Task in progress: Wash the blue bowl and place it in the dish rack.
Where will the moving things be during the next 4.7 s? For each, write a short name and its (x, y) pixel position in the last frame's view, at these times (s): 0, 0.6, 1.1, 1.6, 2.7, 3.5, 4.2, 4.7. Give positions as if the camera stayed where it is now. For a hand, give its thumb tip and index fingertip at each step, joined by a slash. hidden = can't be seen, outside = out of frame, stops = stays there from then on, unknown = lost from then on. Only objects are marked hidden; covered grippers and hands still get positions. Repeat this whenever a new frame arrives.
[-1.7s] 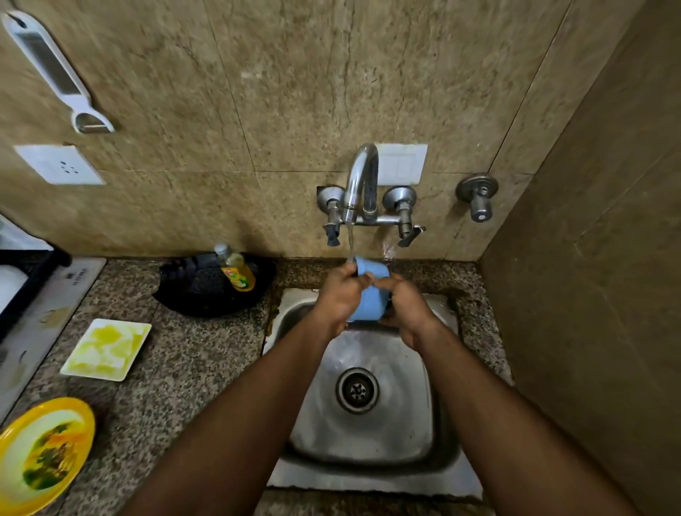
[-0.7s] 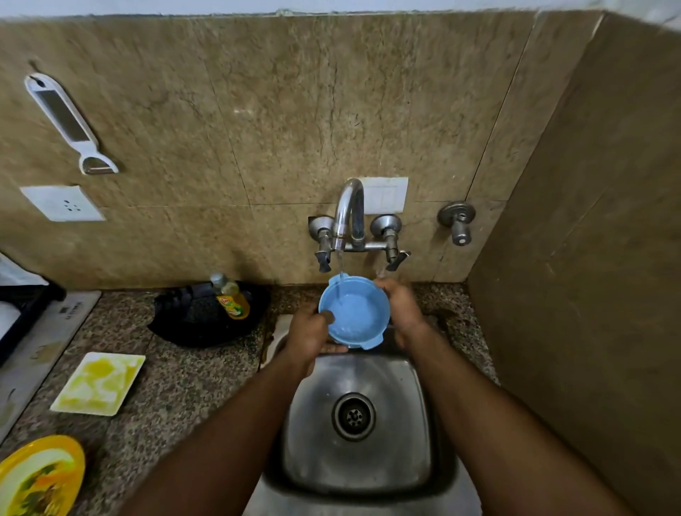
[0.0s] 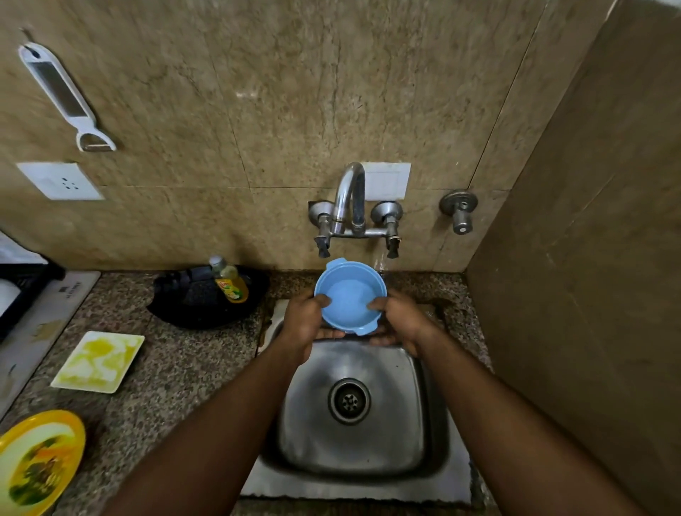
blue plastic bowl: (350, 297) (343, 330) (332, 336) (327, 340) (331, 355) (166, 360) outside outside
left hand: (330, 303)/(332, 295) (314, 313)/(331, 339) (317, 314)/(320, 322) (316, 333)/(307, 334) (315, 350)/(311, 347) (114, 398)/(115, 403) outside outside
right hand: (369, 307)/(367, 299) (361, 357)/(355, 310) (362, 358)/(342, 320) (346, 324)/(351, 328) (344, 342)/(355, 343) (185, 346)/(204, 354) outside outside

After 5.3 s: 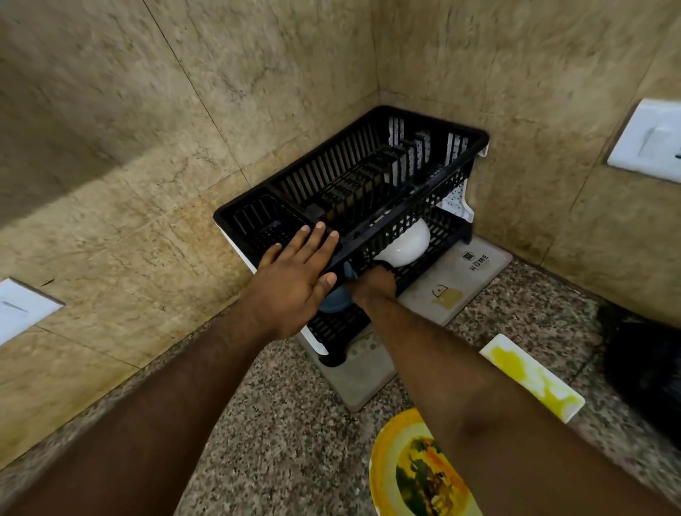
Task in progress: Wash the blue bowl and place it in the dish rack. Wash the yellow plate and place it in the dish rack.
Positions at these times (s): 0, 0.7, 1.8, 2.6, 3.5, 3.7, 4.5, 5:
yellow-rimmed round plate: (422, 471) (422, 471) outside hidden outside outside hidden hidden
left hand: (331, 270)/(332, 229) (397, 389)/(383, 344) outside unknown
right hand: (343, 270)/(365, 267) (434, 365)/(451, 386) outside unknown

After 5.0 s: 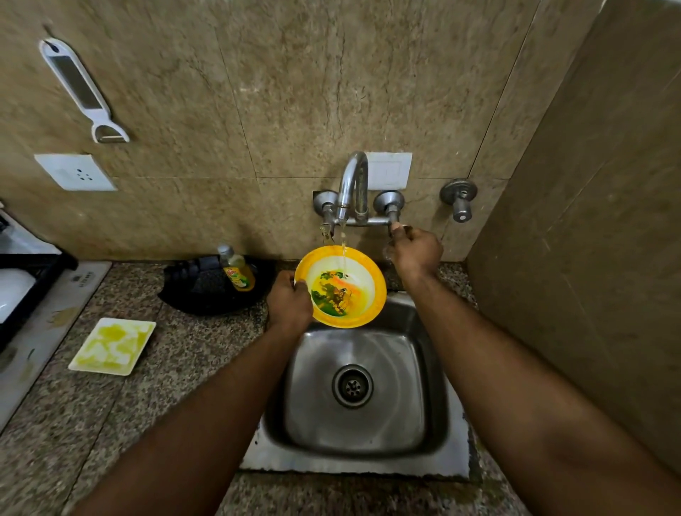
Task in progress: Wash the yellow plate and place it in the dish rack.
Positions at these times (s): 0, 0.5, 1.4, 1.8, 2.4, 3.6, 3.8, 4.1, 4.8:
yellow-rimmed round plate: (340, 286) (328, 293) (325, 320) (345, 301) (361, 295) (388, 298) (378, 296) (376, 286) (377, 279)
left hand: (302, 281)/(304, 282) (291, 278)/(290, 279) (289, 303)/(291, 306) (374, 295)/(370, 269) (367, 294)/(351, 269) (361, 309)/(362, 292) (344, 293)/(348, 291) (346, 289)/(345, 276) (347, 286)/(348, 278)
right hand: (398, 222)/(396, 239) (366, 348)/(337, 314) (346, 295)/(340, 295) (371, 275)/(361, 273) (389, 272)/(385, 274) (426, 281)/(427, 280) (416, 285)/(418, 281) (418, 281)/(422, 277) (408, 275)/(406, 280)

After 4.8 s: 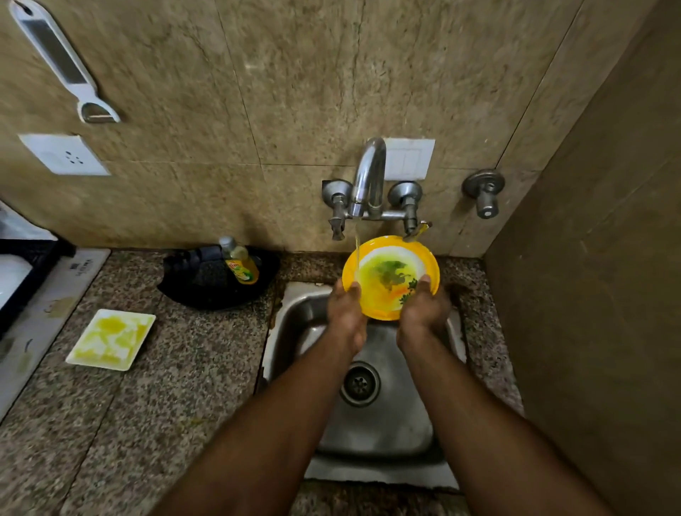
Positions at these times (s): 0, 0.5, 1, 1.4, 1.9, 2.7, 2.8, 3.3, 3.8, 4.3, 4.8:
yellow-rimmed round plate: (390, 278) (386, 285) (388, 286) (395, 285) (392, 279) (354, 305) (351, 306) (347, 314) (373, 300) (351, 299) (357, 302)
left hand: (357, 285)/(358, 275) (353, 281)/(357, 276) (347, 262)/(354, 269) (357, 280)/(365, 276) (354, 276)/(361, 276) (374, 324)/(362, 305) (370, 324)/(358, 301) (372, 332)/(353, 322) (363, 326)/(365, 317) (334, 295)/(333, 291) (320, 291)/(337, 301)
right hand: (425, 276)/(422, 280) (416, 273)/(411, 279) (406, 275)/(405, 279) (423, 277)/(423, 283) (408, 276)/(416, 282) (387, 299)/(376, 306) (383, 301)/(372, 310) (380, 308)/(369, 316) (397, 289)/(392, 278) (381, 299)/(394, 289) (328, 323)/(328, 304)

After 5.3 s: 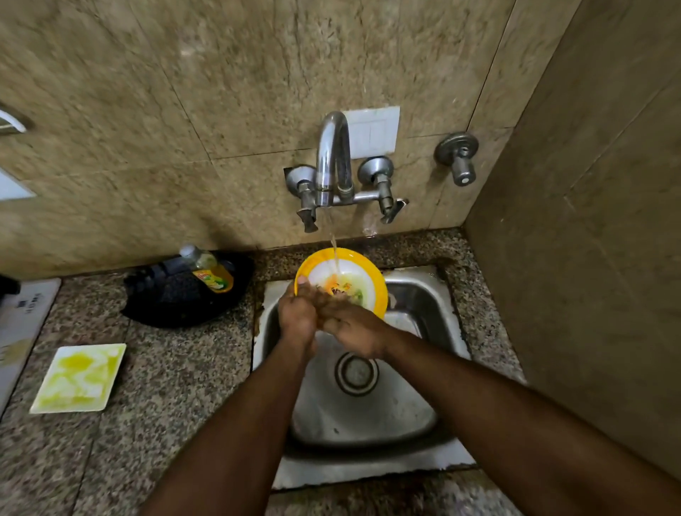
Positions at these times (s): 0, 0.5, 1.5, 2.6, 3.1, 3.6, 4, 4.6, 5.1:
yellow-rimmed round plate: (340, 287) (330, 293) (346, 294) (340, 281) (320, 291) (322, 299) (362, 306) (367, 290) (334, 281)
left hand: (301, 276)/(315, 279) (298, 266)/(311, 282) (305, 284)/(322, 295) (305, 265)/(315, 270) (282, 279)/(289, 282) (286, 277)/(292, 288) (346, 261)/(350, 271) (333, 289)/(338, 285) (296, 286)/(300, 277)
right hand: (319, 324)/(309, 306) (369, 333)/(352, 292) (330, 312)/(343, 290) (355, 342)/(361, 302) (360, 304)/(364, 270) (352, 279)/(347, 269) (381, 269)/(376, 264) (393, 261)/(394, 256) (364, 263)/(362, 258)

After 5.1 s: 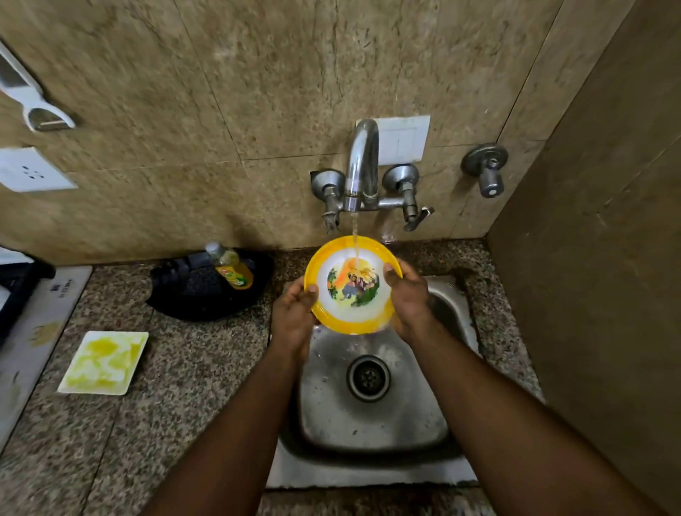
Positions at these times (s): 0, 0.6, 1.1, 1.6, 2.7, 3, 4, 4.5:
yellow-rimmed round plate: (353, 285) (361, 304) (355, 287) (367, 276) (349, 302) (341, 305) (350, 313) (354, 310)
left hand: (315, 288)/(320, 280) (326, 289)/(331, 286) (323, 274)/(326, 265) (332, 294)/(343, 294) (332, 266)/(354, 274) (329, 266)/(349, 261) (333, 255)/(357, 271) (339, 271)/(361, 284)
right hand: (384, 269)/(382, 264) (411, 206)/(410, 222) (390, 260)/(391, 267) (417, 293)/(399, 256) (346, 287)/(345, 265) (332, 281)/(329, 255) (345, 275)/(335, 279) (350, 272)/(347, 259)

